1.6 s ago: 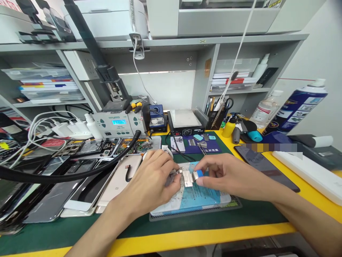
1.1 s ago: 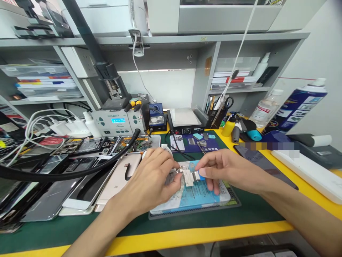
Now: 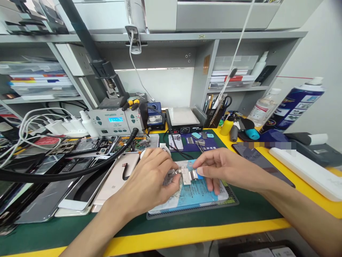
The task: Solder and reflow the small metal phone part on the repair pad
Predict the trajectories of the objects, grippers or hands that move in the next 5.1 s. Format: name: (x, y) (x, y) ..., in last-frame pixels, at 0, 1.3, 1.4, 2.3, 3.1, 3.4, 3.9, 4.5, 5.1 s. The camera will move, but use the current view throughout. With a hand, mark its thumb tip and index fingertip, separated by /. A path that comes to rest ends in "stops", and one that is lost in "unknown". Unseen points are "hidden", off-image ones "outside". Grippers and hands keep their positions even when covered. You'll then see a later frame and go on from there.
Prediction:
left hand: (177, 174)/(178, 170) (169, 175)/(174, 179) (171, 177)/(174, 179) (176, 169)/(177, 165) (176, 171)/(177, 166) (176, 172)/(176, 169) (163, 168)/(170, 171) (160, 166)/(170, 174) (149, 172)/(149, 163)
right hand: (193, 171)/(194, 172) (195, 179)/(194, 174) (195, 179)/(193, 174) (194, 174)/(199, 168) (193, 175)/(197, 170) (194, 180)/(192, 170) (193, 179)/(191, 174) (194, 181)/(192, 176) (203, 150)/(201, 151)

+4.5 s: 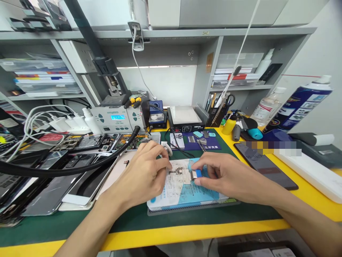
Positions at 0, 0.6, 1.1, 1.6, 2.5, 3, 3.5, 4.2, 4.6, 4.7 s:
long metal tweezers: (201, 146) (204, 145) (205, 145) (227, 142) (203, 136) (194, 154) (191, 161) (190, 167) stops
left hand: (162, 164)/(172, 172) (151, 169)/(151, 161) (158, 174)/(154, 166) (157, 174)/(157, 161) (157, 173)/(159, 160) (155, 174)/(159, 161) (160, 173)/(155, 166) (161, 175)/(151, 168) stops
right hand: (195, 180)/(194, 175) (205, 148)/(203, 149) (204, 150)/(213, 154) (216, 135)/(210, 133) (190, 146)/(185, 138) (176, 162)/(175, 159) (174, 167)/(171, 161) (172, 168)/(172, 164) (174, 172)/(173, 167) (174, 173)/(173, 167)

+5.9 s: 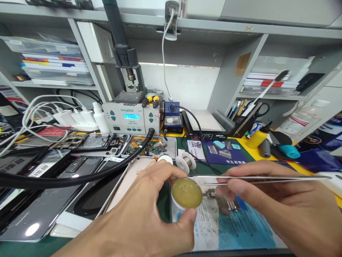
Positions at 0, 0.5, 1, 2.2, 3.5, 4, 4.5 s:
round tin of yellow flux: (186, 195) (187, 196) (189, 192) (186, 172) (194, 186) stops
long metal tweezers: (259, 179) (259, 180) (239, 176) (259, 160) hidden hidden (291, 218)
left hand: (185, 208)/(186, 186) (182, 213)/(189, 183) (187, 208)/(188, 174) (182, 167)/(190, 161) (183, 172)/(208, 169) (183, 176)/(208, 166) (184, 178)/(208, 167)
right hand: (223, 179)/(226, 176) (225, 181)/(229, 176) (228, 179)/(223, 174) (249, 156)/(232, 155) unknown

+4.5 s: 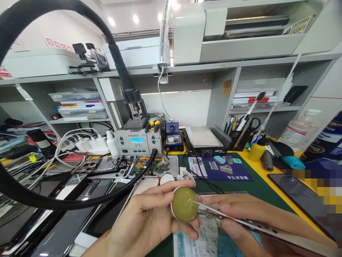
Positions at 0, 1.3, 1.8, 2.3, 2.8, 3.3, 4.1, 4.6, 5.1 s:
long metal tweezers: (259, 227) hidden hidden hidden (256, 239) (257, 235) (257, 237) (258, 240) (258, 240)

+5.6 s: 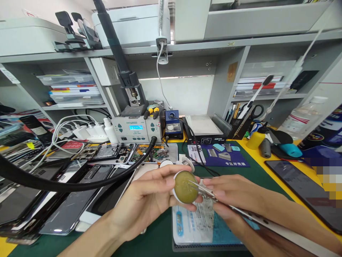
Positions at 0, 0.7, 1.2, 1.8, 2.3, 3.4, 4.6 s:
long metal tweezers: (255, 216) (258, 219) (258, 218) (258, 219) (260, 222) (262, 217) (261, 187)
right hand: (220, 207)/(209, 197) (219, 208)/(207, 198) (224, 207)/(211, 197) (220, 207)/(211, 199) (218, 208)/(212, 205) (220, 202)/(211, 195) (222, 187)/(222, 183)

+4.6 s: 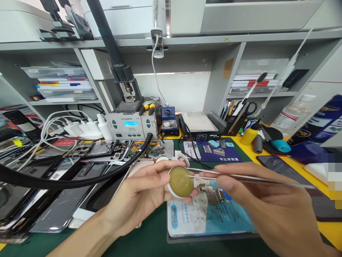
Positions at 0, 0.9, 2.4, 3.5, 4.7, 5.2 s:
round tin of yellow flux: (181, 182) (166, 167) (176, 181) stops
long metal tweezers: (251, 179) (237, 153) (227, 169) (225, 171) (226, 171) (228, 173)
left hand: (171, 176)/(189, 166) (170, 174)/(164, 147) (176, 216)/(188, 201) (184, 228)/(196, 202) stops
right hand: (215, 180)/(215, 176) (228, 151)/(221, 154) (211, 170)/(212, 180) (208, 172)/(210, 182) (210, 173)/(211, 184) (211, 176)/(211, 181)

